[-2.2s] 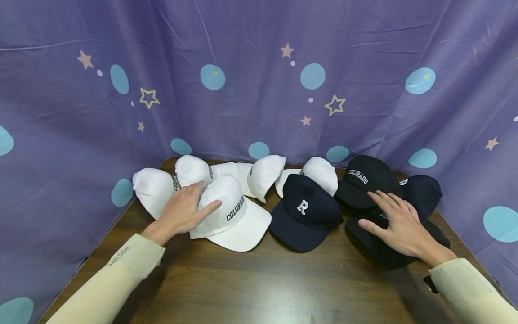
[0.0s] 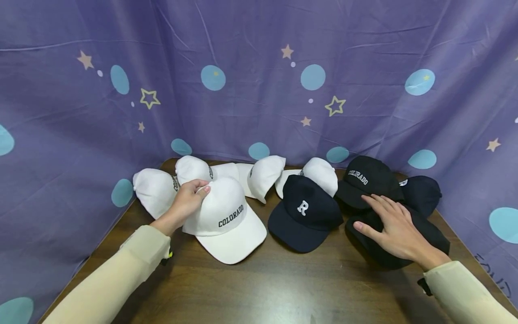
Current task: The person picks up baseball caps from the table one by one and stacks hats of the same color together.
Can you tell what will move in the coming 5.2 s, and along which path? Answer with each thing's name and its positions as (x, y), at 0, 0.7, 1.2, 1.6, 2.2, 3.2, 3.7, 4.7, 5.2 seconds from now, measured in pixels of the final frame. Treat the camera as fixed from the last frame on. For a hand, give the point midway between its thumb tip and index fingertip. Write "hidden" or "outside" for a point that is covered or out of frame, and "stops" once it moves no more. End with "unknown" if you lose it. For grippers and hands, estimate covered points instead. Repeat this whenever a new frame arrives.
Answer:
white COLORADO cap: (226, 218) (221, 229) (219, 233) (214, 241) (215, 244) (215, 246) stops
left hand: (203, 185) (209, 188) (211, 193) (211, 199) (210, 201) (210, 202) (210, 198) (219, 192) (229, 197)

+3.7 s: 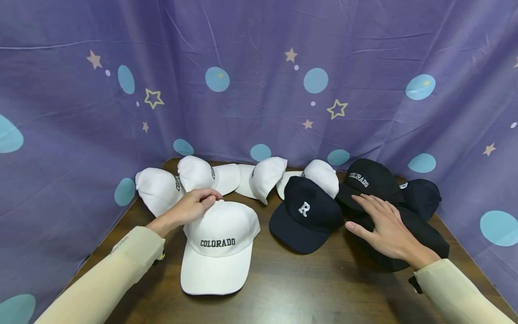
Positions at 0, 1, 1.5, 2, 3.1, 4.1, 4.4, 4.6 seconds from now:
left hand: (213, 197) (223, 192) (232, 197) (242, 202) stops

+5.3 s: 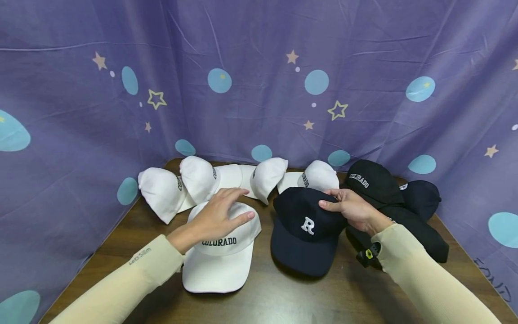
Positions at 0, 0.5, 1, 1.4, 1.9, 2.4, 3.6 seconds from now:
navy cap with letter R: (308, 229) (305, 241) (303, 247) stops
left hand: (245, 202) (247, 205) (248, 206) (248, 206) (248, 206) (248, 207) (255, 209)
right hand: (311, 202) (308, 211) (305, 216) (304, 215) (305, 213) (310, 204) (356, 193)

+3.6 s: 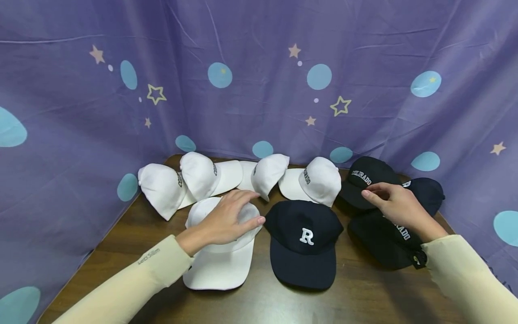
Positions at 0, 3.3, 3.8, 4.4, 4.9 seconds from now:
black COLORADO cap: (393, 237) (410, 241) (405, 246) (399, 252) (393, 254)
left hand: (256, 207) (265, 211) unknown
right hand: (358, 191) (413, 211) unknown

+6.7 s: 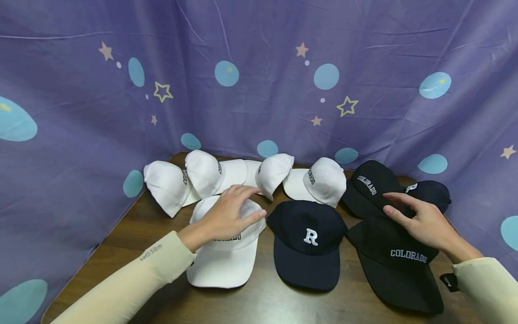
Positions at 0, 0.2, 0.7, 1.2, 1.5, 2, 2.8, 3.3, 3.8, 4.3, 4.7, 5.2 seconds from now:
left hand: (257, 202) (255, 202) (243, 192) (228, 181) (218, 175) (202, 168) (190, 164) (193, 169) (192, 168) (193, 164) (193, 152) (191, 142)
right hand: (379, 201) (373, 202) (365, 202) (361, 204) (357, 205) stops

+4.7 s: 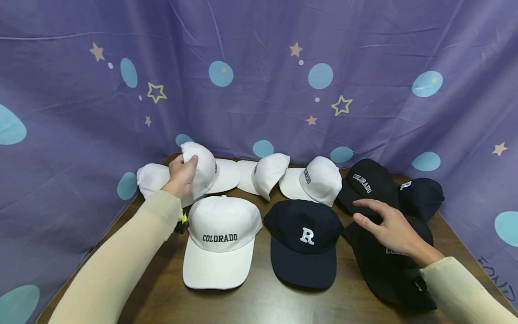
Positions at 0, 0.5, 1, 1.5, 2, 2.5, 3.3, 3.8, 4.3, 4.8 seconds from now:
white COLORADO cap: (206, 170) (205, 165) (203, 161) (203, 159) (207, 161) (216, 177) (217, 203) (218, 216) (218, 226) (218, 237)
left hand: (188, 153) (186, 143) (184, 137) (180, 130) (183, 124) (200, 136) (209, 161) (211, 175) (212, 186) (210, 195)
right hand: (348, 210) (347, 208) (347, 208) (347, 207) (346, 206) (344, 206) (337, 208) (336, 208) (335, 209) (330, 212)

